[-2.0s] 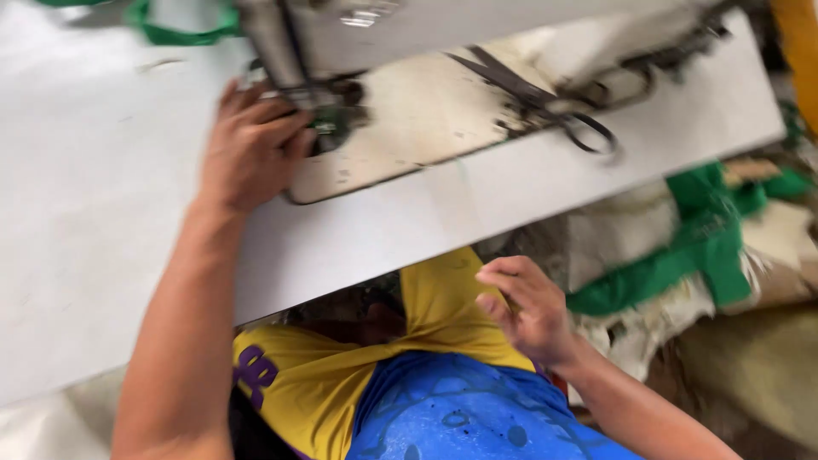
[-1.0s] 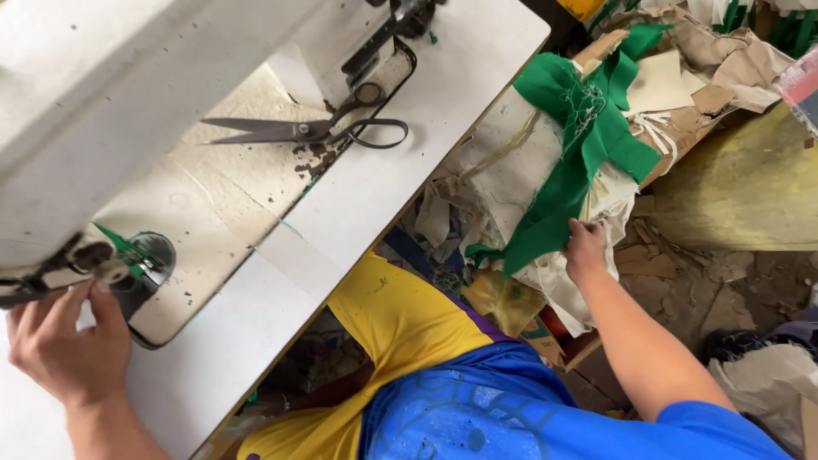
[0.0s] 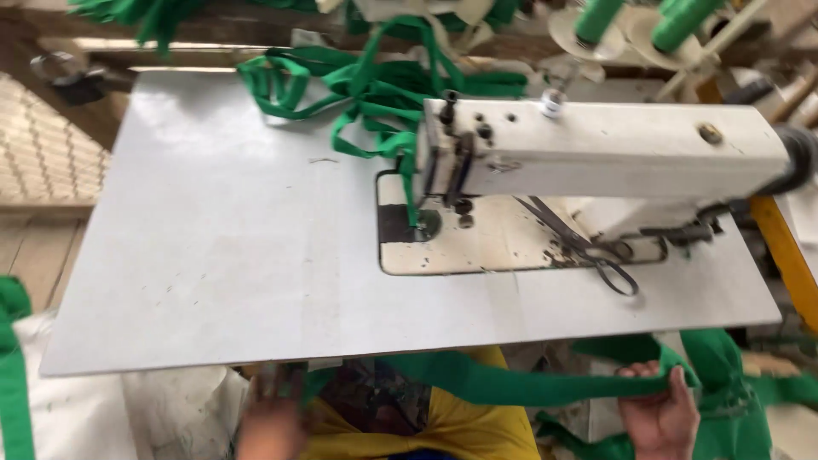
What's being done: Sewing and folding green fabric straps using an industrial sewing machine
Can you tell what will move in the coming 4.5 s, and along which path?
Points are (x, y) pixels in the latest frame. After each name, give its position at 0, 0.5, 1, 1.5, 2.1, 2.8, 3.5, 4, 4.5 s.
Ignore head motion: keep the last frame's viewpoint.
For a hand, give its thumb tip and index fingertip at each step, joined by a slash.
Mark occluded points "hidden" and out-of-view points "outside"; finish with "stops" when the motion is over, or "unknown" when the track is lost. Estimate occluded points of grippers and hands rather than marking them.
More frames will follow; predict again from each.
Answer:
green fabric strip: (492, 382) (416, 405) outside outside outside (455, 440) outside (476, 441) outside
left hand: (307, 417)/(306, 368) (426, 426)/(429, 401) outside/(411, 425) (428, 446)/(419, 442) outside/(395, 438) (459, 436)/(441, 400) (462, 429)/(473, 409) (472, 412)/(464, 386) (449, 426)/(453, 405)
right hand: (674, 373)/(657, 376) outside/(402, 422) (441, 459)/(422, 442) outside/(406, 394) (447, 433)/(433, 422) (476, 420)/(470, 393) (473, 418)/(489, 384) (476, 387)/(475, 373) (480, 399)/(479, 385)

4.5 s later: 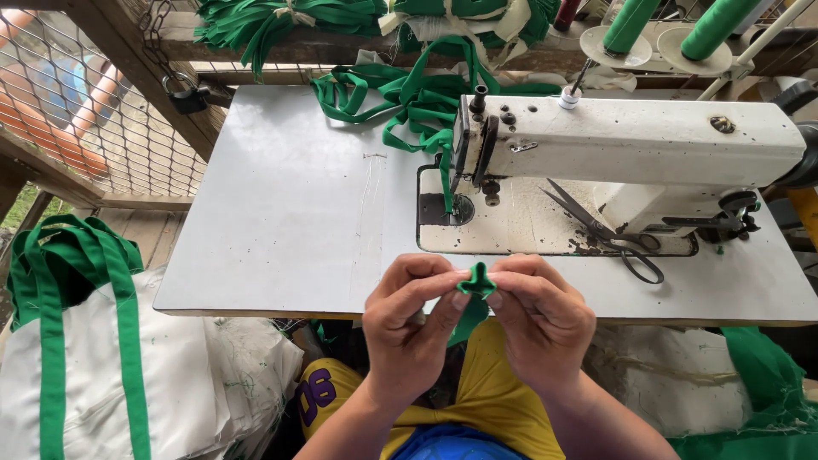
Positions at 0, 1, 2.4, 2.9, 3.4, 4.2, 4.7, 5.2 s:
green fabric strip: (474, 296) (454, 305) (456, 299) (457, 283) (448, 311) (437, 359) (429, 319) (424, 326)
left hand: (464, 294)/(467, 275) (454, 276)/(457, 279) (444, 285)/(444, 279) (447, 285)/(453, 280) (442, 284)/(452, 278) (456, 314)/(451, 303) (421, 246)/(418, 243) (411, 275)/(411, 271)
right hand: (491, 293)/(490, 282) (470, 269)/(471, 280) (464, 281)/(472, 277) (463, 272)/(472, 282) (454, 275)/(455, 281) (451, 309)/(451, 301) (421, 290)/(420, 290) (434, 319)/(429, 309)

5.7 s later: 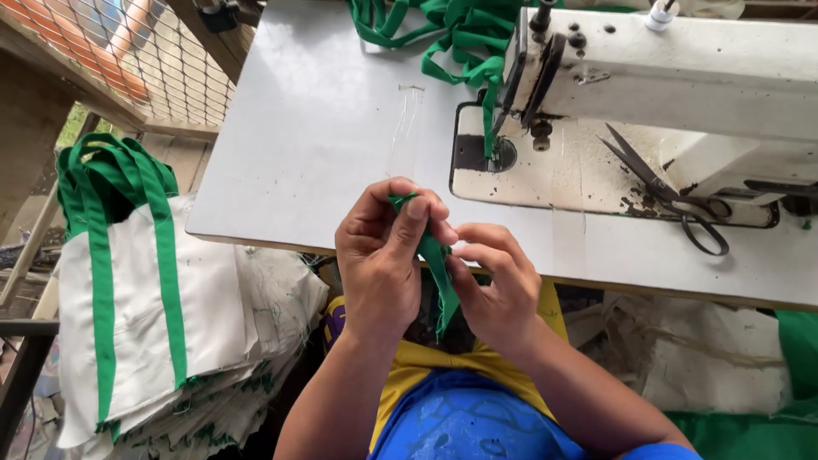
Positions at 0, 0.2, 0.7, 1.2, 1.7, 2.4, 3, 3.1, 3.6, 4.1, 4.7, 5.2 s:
green fabric strip: (437, 266) (439, 249) (450, 250) (477, 251) (482, 237) (494, 241) (494, 230) (495, 230) (495, 232) (495, 236) (488, 246) (470, 258)
left hand: (420, 201)/(418, 195) (420, 197)/(417, 192) (447, 201)/(437, 183) (479, 189)/(481, 155) (488, 180)/(486, 153) (493, 172)/(489, 166) (494, 170)/(489, 160) (493, 169)/(489, 159) (487, 172)/(489, 155) (491, 160)/(490, 142) (486, 175)/(488, 154) (452, 319)/(460, 313)
right hand: (448, 252)/(451, 250) (432, 261)/(447, 251) (443, 245)/(445, 235) (469, 232)/(475, 224) (485, 235)/(482, 224) (497, 203)/(495, 199) (496, 203)/(492, 192) (497, 203)/(493, 192) (494, 196)/(494, 189) (503, 181)/(496, 175) (481, 309)/(483, 297) (506, 321)/(501, 325)

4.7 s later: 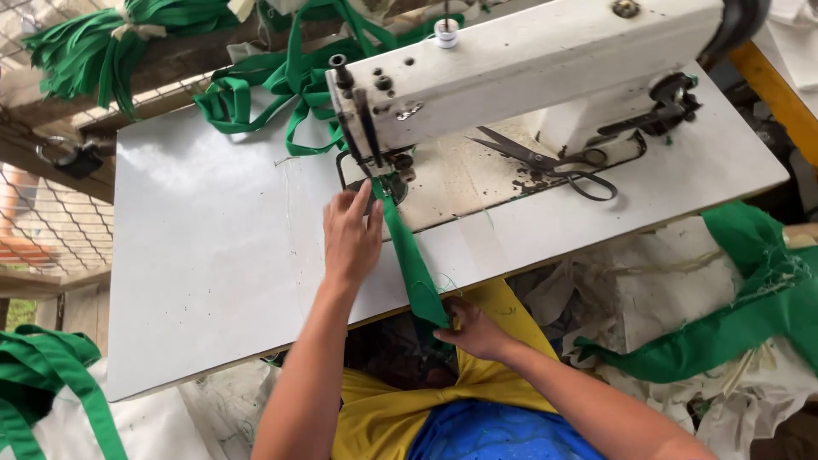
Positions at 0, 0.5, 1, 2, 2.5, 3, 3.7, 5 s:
green fabric strip: (415, 275) (404, 293) (412, 311) (414, 301) (417, 301) (418, 307) (415, 299) (412, 303)
left hand: (379, 215)/(373, 196) (410, 361)/(417, 349) (429, 383)/(412, 349) (428, 370)/(428, 376) (437, 375)/(437, 374) (421, 377)/(432, 393) (431, 380)/(429, 397) (430, 387)/(425, 399)
right hand: (439, 333)/(438, 321) (452, 345)/(451, 349) (450, 315)/(441, 334) (436, 365)/(440, 364) (442, 366)/(441, 371) (443, 367)/(447, 380) (444, 378)/(447, 384) (442, 385)/(439, 386)

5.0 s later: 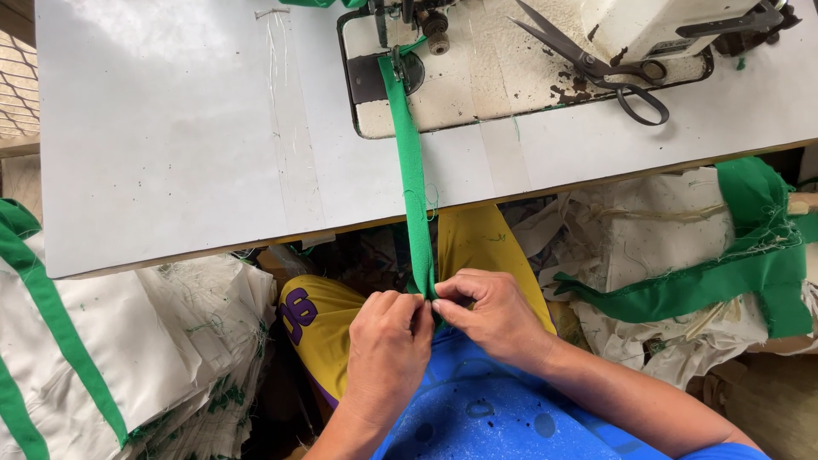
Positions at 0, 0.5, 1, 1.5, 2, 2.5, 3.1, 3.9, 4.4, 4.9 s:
green fabric strip: (415, 211) (411, 197) (426, 194) (435, 191) (429, 195) (418, 196) (434, 195) (431, 193) (425, 211) (429, 213)
left hand: (425, 303)/(418, 315) (437, 307)/(421, 316) (440, 306)/(426, 307) (407, 190)/(436, 183) (404, 192)/(445, 181) (358, 191)/(384, 182) (421, 198)/(428, 191) (422, 182)/(405, 194) (420, 214)/(419, 207) (426, 217)/(426, 211)
right hand: (438, 302)/(433, 302) (445, 317)/(413, 297) (447, 296)/(433, 275) (457, 286)/(444, 270) (446, 283)/(438, 275) (436, 293)/(420, 275) (456, 288)/(446, 279) (455, 270)/(465, 284) (449, 288)/(444, 285) (449, 273)/(436, 280)

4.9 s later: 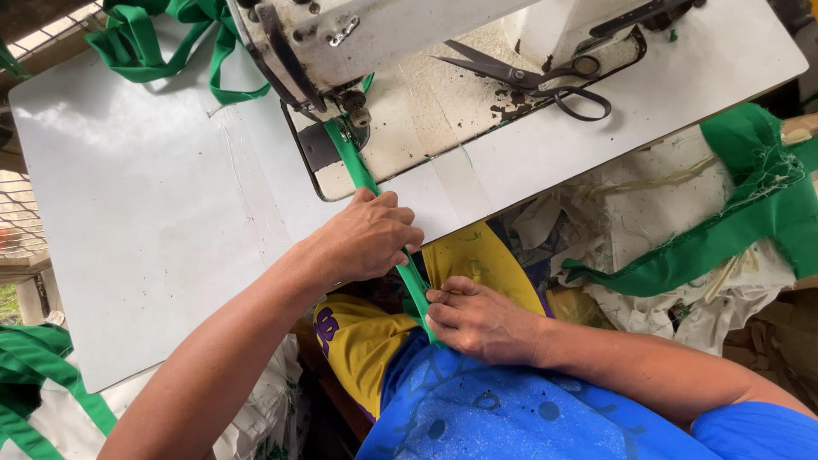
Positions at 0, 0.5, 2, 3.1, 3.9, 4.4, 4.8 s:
green fabric strip: (404, 262) (404, 270) (387, 233) (382, 242) (389, 242) stops
left hand: (405, 264)/(404, 257) (406, 265)/(406, 258) (372, 195)/(373, 195) (361, 207)/(361, 189) (386, 225)/(367, 193) (391, 235)/(370, 194) (398, 238)/(373, 197)
right hand: (431, 321)/(423, 326) (432, 334)/(426, 329) (430, 321)/(429, 325) (419, 340)/(408, 330) (425, 336)/(414, 327) (432, 332)/(420, 328) (434, 325)/(427, 326)

